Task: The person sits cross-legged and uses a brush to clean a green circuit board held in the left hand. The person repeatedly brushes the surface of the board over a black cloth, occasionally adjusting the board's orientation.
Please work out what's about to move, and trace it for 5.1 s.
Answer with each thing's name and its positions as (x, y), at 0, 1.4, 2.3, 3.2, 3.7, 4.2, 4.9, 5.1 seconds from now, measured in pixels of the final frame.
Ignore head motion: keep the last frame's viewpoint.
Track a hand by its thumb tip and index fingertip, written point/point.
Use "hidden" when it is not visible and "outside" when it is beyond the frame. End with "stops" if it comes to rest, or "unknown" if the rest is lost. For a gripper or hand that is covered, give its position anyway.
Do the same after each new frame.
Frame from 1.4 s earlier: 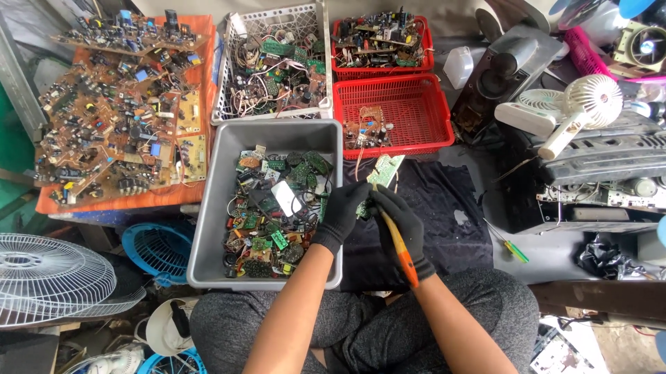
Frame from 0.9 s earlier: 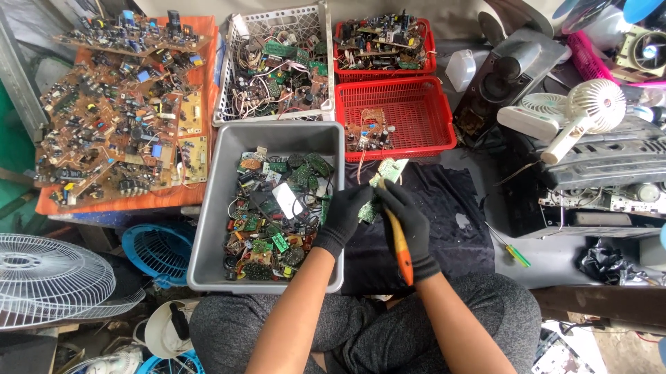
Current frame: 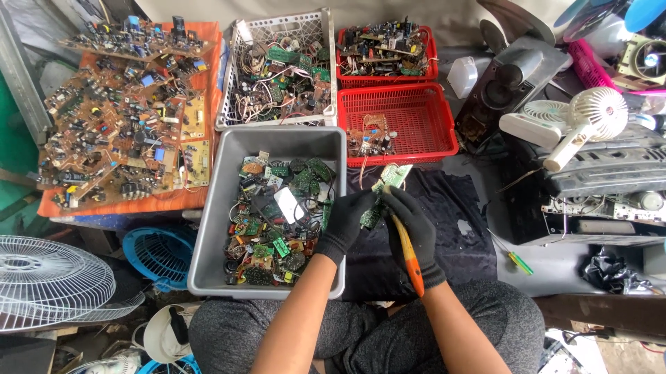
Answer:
orange-handled paintbrush: (406, 245) (399, 247) (395, 249) (396, 248) (401, 246) (400, 248) (411, 244) (417, 236)
right hand: (384, 208)/(382, 194) (373, 215)/(370, 202) (370, 219)/(372, 201) (369, 220)/(368, 208) (369, 221)/(369, 204) (363, 224)/(367, 209) (373, 222)/(374, 207) (389, 209)/(388, 189)

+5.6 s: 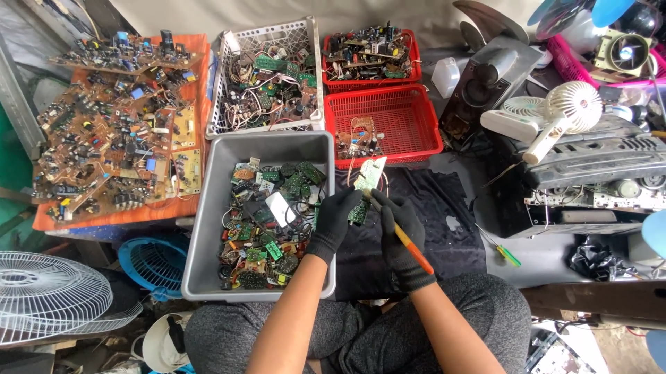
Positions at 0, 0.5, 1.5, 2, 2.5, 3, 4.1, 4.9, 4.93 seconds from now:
orange-handled paintbrush: (400, 232) (388, 241) (392, 227) (407, 203) (405, 211) (396, 227) (416, 210) (397, 225) (399, 225)
left hand: (361, 198)/(362, 190) (355, 196)/(357, 192) (348, 200)/(356, 185) (347, 197)/(355, 183) (349, 200)/(356, 188) (358, 201)/(355, 187) (351, 197)/(356, 185) (335, 183)/(349, 174) (339, 183)/(347, 171)
right hand: (386, 207)/(377, 187) (361, 219)/(359, 214) (364, 216)/(353, 206) (384, 191)/(386, 169) (382, 197)/(372, 183) (354, 210)/(357, 199) (393, 196)/(384, 188) (362, 209)/(354, 206) (365, 207)/(358, 203)

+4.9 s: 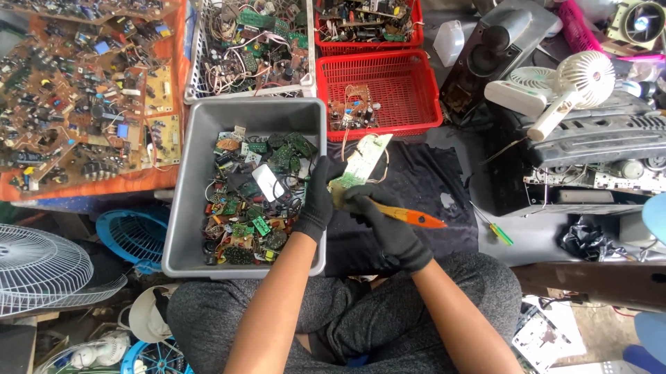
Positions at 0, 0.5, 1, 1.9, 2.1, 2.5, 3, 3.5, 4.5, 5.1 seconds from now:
orange-handled paintbrush: (392, 212) (395, 205) (393, 205) (394, 217) (413, 198) (420, 190) (425, 180) (399, 200) (400, 210) (411, 187)
left hand: (329, 165)/(338, 152) (331, 161)/(332, 151) (338, 175)/(323, 150) (337, 164)/(344, 159) (338, 177)/(342, 164) (337, 181)/(349, 166) (337, 186)/(347, 171) (340, 182)/(346, 168) (334, 180)/(342, 165) (344, 183)/(348, 167)
right hand: (357, 193)/(350, 188) (356, 189)/(351, 183) (353, 196)/(351, 183) (354, 199)/(346, 196) (384, 173)/(377, 177) (401, 165)/(397, 156) (399, 156)/(402, 145) (356, 177)/(360, 173) (360, 191)/(356, 186) (385, 158)/(384, 149)

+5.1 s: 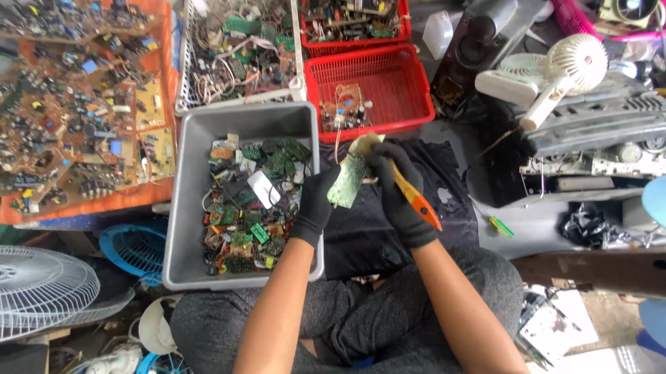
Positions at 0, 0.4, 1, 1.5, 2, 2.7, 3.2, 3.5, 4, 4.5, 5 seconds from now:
orange-handled paintbrush: (404, 185) (407, 179) (391, 189) (394, 187) (393, 198) (370, 223) (382, 212) (379, 219) (382, 207) (385, 202) (393, 203)
left hand: (339, 182)/(342, 166) (337, 181)/(344, 169) (336, 180)/(344, 168) (335, 176)/(344, 164) (337, 174)/(344, 161) (314, 149)/(335, 157) (337, 176)/(325, 151) (317, 162)/(335, 161) (332, 170)/(321, 148) (330, 172)/(315, 150) (329, 182)/(321, 160)
right hand: (376, 157)/(375, 148) (375, 154)/(373, 149) (346, 184)/(341, 197) (355, 172)/(347, 171) (366, 177)/(359, 167) (355, 191)/(348, 181) (361, 197)/(359, 188) (351, 209)/(337, 205) (340, 191)/(341, 186) (356, 175)/(351, 173) (358, 185)/(351, 184)

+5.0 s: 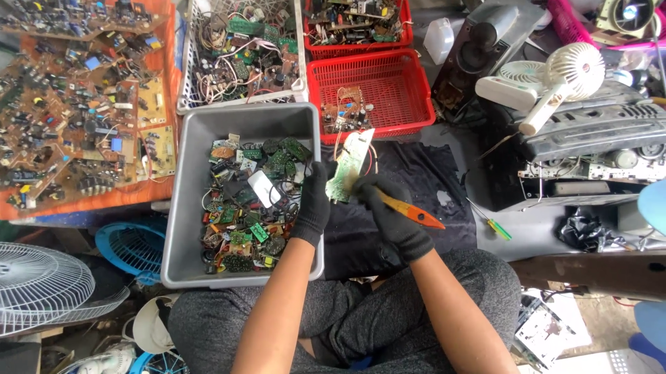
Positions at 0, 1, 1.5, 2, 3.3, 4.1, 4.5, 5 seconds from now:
orange-handled paintbrush: (394, 204) (407, 189) (415, 189) (410, 191) (389, 193) (377, 213) (373, 204) (374, 222)
left hand: (330, 181)/(323, 159) (334, 161)/(330, 160) (332, 178)/(336, 159) (333, 182)/(339, 167) (344, 185)/(337, 164) (315, 156)/(340, 156) (320, 161)/(313, 145) (302, 154)/(326, 155)
right hand: (360, 184)/(353, 183) (380, 184)/(372, 182) (387, 169)/(380, 157) (376, 169)/(383, 152) (359, 179)/(346, 174) (339, 188)/(343, 179) (343, 186)/(337, 177) (339, 212)/(330, 203)

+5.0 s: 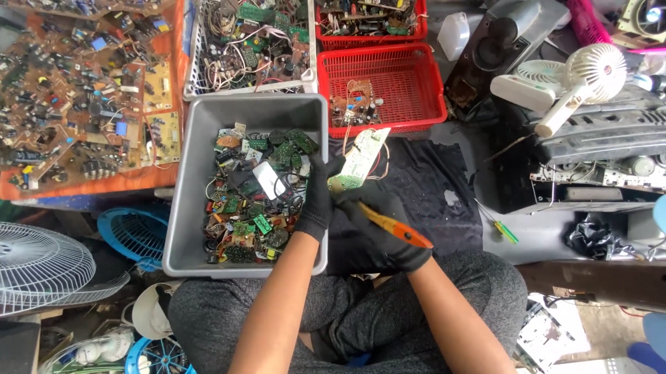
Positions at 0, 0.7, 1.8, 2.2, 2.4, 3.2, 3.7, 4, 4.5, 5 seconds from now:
orange-handled paintbrush: (382, 220) (399, 203) (417, 187) (440, 180) (434, 183) (418, 185) (412, 187) (402, 195) (395, 201) (376, 229)
left hand: (310, 150)/(333, 152) (312, 161)/(338, 151) (330, 166)/(334, 154) (327, 159)/(342, 183) (325, 159)/(336, 184) (327, 160)/(342, 182) (330, 162)/(339, 189) (327, 161)/(345, 178) (336, 176)/(335, 153) (336, 161)/(347, 159)
right hand: (347, 210)/(338, 200) (360, 184)/(357, 189) (386, 164)/(382, 165) (421, 152)/(414, 148) (398, 161)/(393, 162) (384, 170)/(374, 165) (382, 167)/(382, 154) (373, 174)/(368, 163) (371, 179)/(363, 173) (353, 204)/(348, 195)

